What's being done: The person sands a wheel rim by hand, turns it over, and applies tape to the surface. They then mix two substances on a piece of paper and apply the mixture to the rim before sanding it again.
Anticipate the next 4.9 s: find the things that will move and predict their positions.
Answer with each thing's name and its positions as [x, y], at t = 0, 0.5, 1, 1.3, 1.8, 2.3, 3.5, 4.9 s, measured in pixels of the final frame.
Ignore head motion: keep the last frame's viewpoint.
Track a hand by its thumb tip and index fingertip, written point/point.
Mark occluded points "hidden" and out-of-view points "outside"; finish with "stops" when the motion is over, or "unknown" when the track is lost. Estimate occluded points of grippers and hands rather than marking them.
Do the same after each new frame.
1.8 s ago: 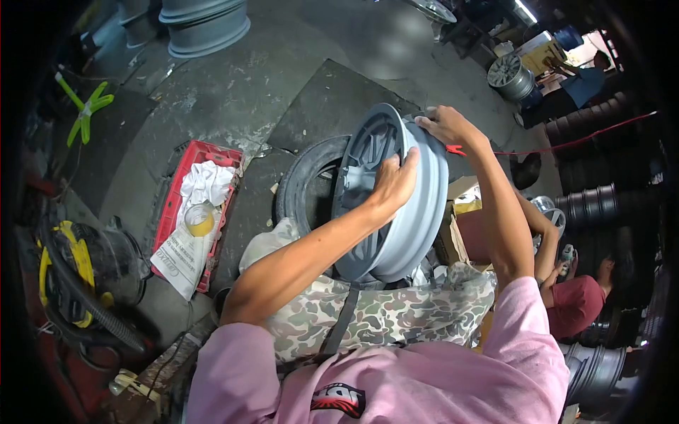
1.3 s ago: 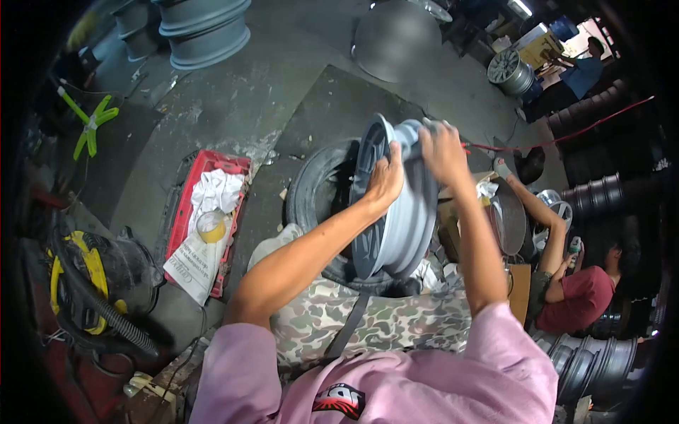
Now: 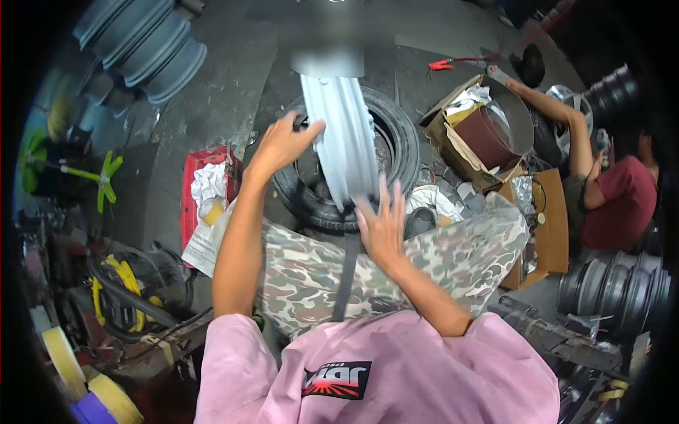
gray spoked wheel rim: [339, 138] [349, 136] [341, 135] [347, 154] [366, 146] [348, 136] [304, 144] [342, 140]
gray sandpaper sheet: [366, 206] [340, 155] [357, 194] [392, 154] [485, 196] [465, 190] [422, 119] [422, 119]
left hand: [321, 128]/[298, 116] [311, 115]/[299, 105] [293, 144]/[296, 145] [292, 131]/[305, 134] [343, 113]/[328, 95] [323, 103]/[283, 80] [240, 128]/[236, 134] [274, 134]/[263, 133]
right hand: [362, 212]/[362, 195] [339, 173]/[340, 153] [349, 190]/[347, 188] [405, 158]/[394, 153] [499, 204]/[487, 199] [472, 198]/[465, 192] [421, 115]/[418, 118] [423, 113]/[425, 118]

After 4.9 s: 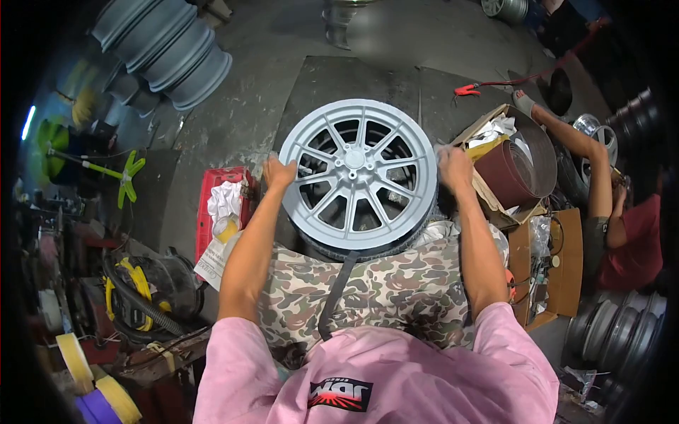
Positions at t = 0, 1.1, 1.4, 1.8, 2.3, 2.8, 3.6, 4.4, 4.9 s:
gray spoked wheel rim: [358, 173] [380, 177] [380, 176] [384, 177] [377, 176] [379, 173] [367, 163] [364, 163] [357, 164]
gray sandpaper sheet: [440, 155] [468, 247] [463, 241] [447, 236] hidden hidden hidden hidden hidden
large maroon sandpaper roll: [511, 170] [511, 170] [511, 170] [511, 170] [511, 170] [511, 170] [522, 157] [507, 167] [513, 167]
left hand: [291, 160]/[281, 158] [385, 242]/[381, 226] [382, 242]/[377, 227] [395, 243]/[390, 228] [380, 250]/[371, 235] [396, 227]/[389, 216] [431, 215]/[434, 210] [433, 218]/[427, 213] [426, 218]/[423, 215]
right hand: [442, 149]/[443, 154] [475, 248]/[470, 252] [465, 239]/[464, 237] [441, 241]/[441, 238] [426, 278]/[426, 274] [451, 276]/[449, 273] [520, 186]/[532, 179] [535, 176]/[537, 169] [536, 175]/[538, 174]

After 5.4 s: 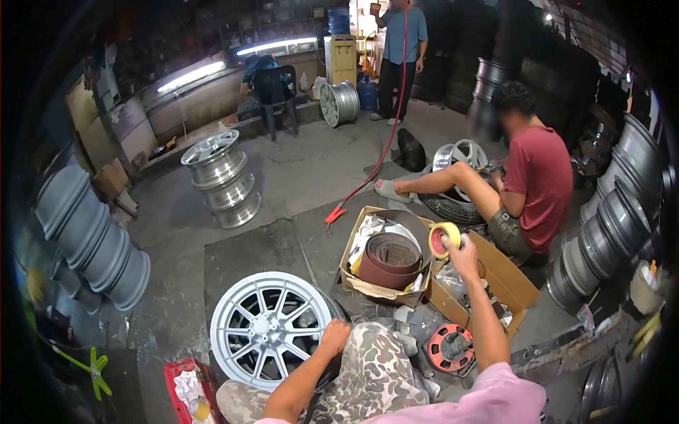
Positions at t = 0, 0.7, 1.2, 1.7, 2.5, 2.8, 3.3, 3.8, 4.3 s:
yellow tape roll with red core: [445, 240] [336, 293] [321, 332] [341, 334] [281, 363] [225, 388] [192, 382] stops
wide yellow tape roll: [201, 408] [201, 408] [201, 408] [201, 408] [201, 408] [201, 408] [202, 409] [186, 382] [226, 376]
left hand: [347, 334]/[346, 334] [312, 342]/[315, 341] [306, 337]/[316, 336] [337, 357]/[338, 351] [282, 393]/[277, 386] [222, 401]/[221, 394] [205, 411]/[198, 407] [204, 390]/[198, 391] [249, 391]/[242, 390]
right hand: [443, 239]/[451, 244] [327, 325]/[342, 314] [321, 359]/[328, 346] [337, 336]/[343, 316] [268, 357]/[262, 365] [252, 371]/[249, 359] [309, 351]/[310, 344] [243, 388]/[231, 374] [249, 386]/[247, 377]

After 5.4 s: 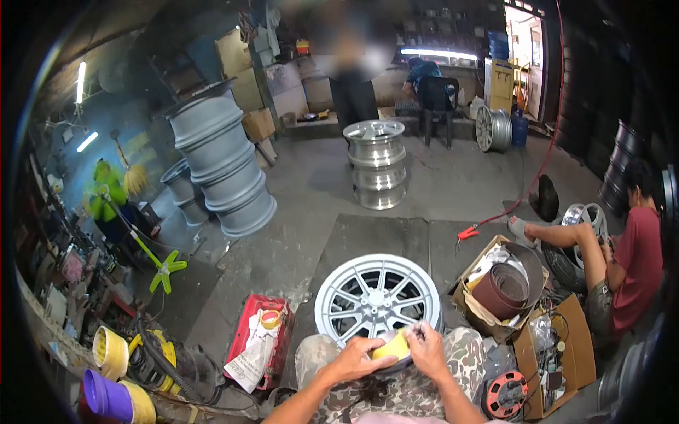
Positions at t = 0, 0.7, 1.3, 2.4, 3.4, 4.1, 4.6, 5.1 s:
wide yellow tape roll: [392, 348] [379, 330] [348, 348] [269, 330] stops
small piece of yellow tape: hidden [403, 328] [387, 338] [396, 319] [395, 341] [398, 354] [395, 354] [393, 363]
left hand: [394, 358]/[381, 353] [383, 330]/[383, 321] [342, 324]/[347, 329] [386, 327]/[381, 313] [385, 348]/[385, 342] [390, 358]/[386, 353] [390, 355]/[391, 356] [384, 360]/[391, 360]
right hand: [408, 332]/[411, 332] [404, 329]/[415, 313] [386, 333]/[390, 330] [399, 322]/[405, 310] [401, 349]/[402, 337] [400, 353]/[403, 350] [400, 352]/[397, 348] [405, 361]/[395, 355]

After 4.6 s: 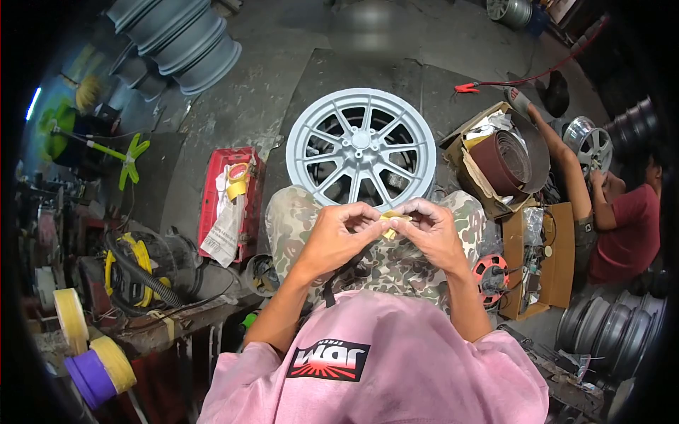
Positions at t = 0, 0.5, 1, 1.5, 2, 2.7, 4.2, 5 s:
gray spoked wheel rim: [361, 151] [361, 151] [361, 151] [361, 151] [361, 151] [361, 151] [341, 151] [345, 153]
small piece of yellow tape: [389, 222] [386, 235] [387, 225] [385, 238] [383, 232] [391, 242] hidden hidden
left hand: [383, 223]/[383, 223] [374, 230]/[382, 229] [377, 230]/[375, 227] [374, 235]/[381, 239] [374, 237]/[375, 235] [376, 240]/[378, 241] [305, 135]/[302, 137] [314, 142]/[310, 143]
right hand: [396, 220]/[391, 212] [402, 234]/[390, 225] [387, 229]/[388, 222] [392, 242]/[384, 228] [388, 239]/[388, 232] [390, 247]/[393, 238] [359, 156]/[359, 152] [362, 155]/[360, 149]

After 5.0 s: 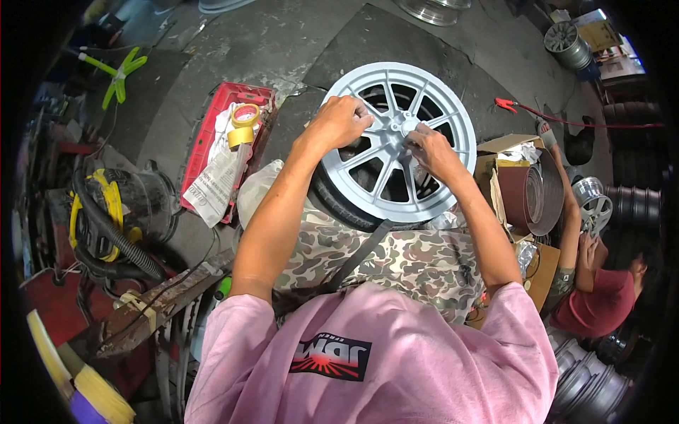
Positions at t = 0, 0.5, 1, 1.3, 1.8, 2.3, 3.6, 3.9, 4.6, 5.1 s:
gray spoked wheel rim: [395, 140] [396, 140] [398, 138] [400, 137] [398, 138] [396, 135] [425, 168] [430, 173] stops
white rag: hidden hidden hidden hidden hidden hidden [432, 292] [432, 292] [436, 270] [426, 250]
left hand: [371, 118]/[362, 116] [373, 120]/[363, 120] [371, 124]/[365, 120] [370, 124]/[363, 121] [367, 126]/[359, 123] [378, 125]/[370, 120] [392, 222]/[393, 203] [410, 218]/[412, 204] [397, 221]/[404, 206] [391, 217]/[391, 203]
right hand: [413, 150]/[413, 142] [406, 149]/[409, 141] [417, 152]/[408, 145] [411, 147]/[410, 142] [439, 92]/[447, 87] [421, 80]/[428, 68] [413, 307]/[410, 306] [430, 329]/[430, 328] [429, 288]/[436, 283] [430, 304]/[433, 303]

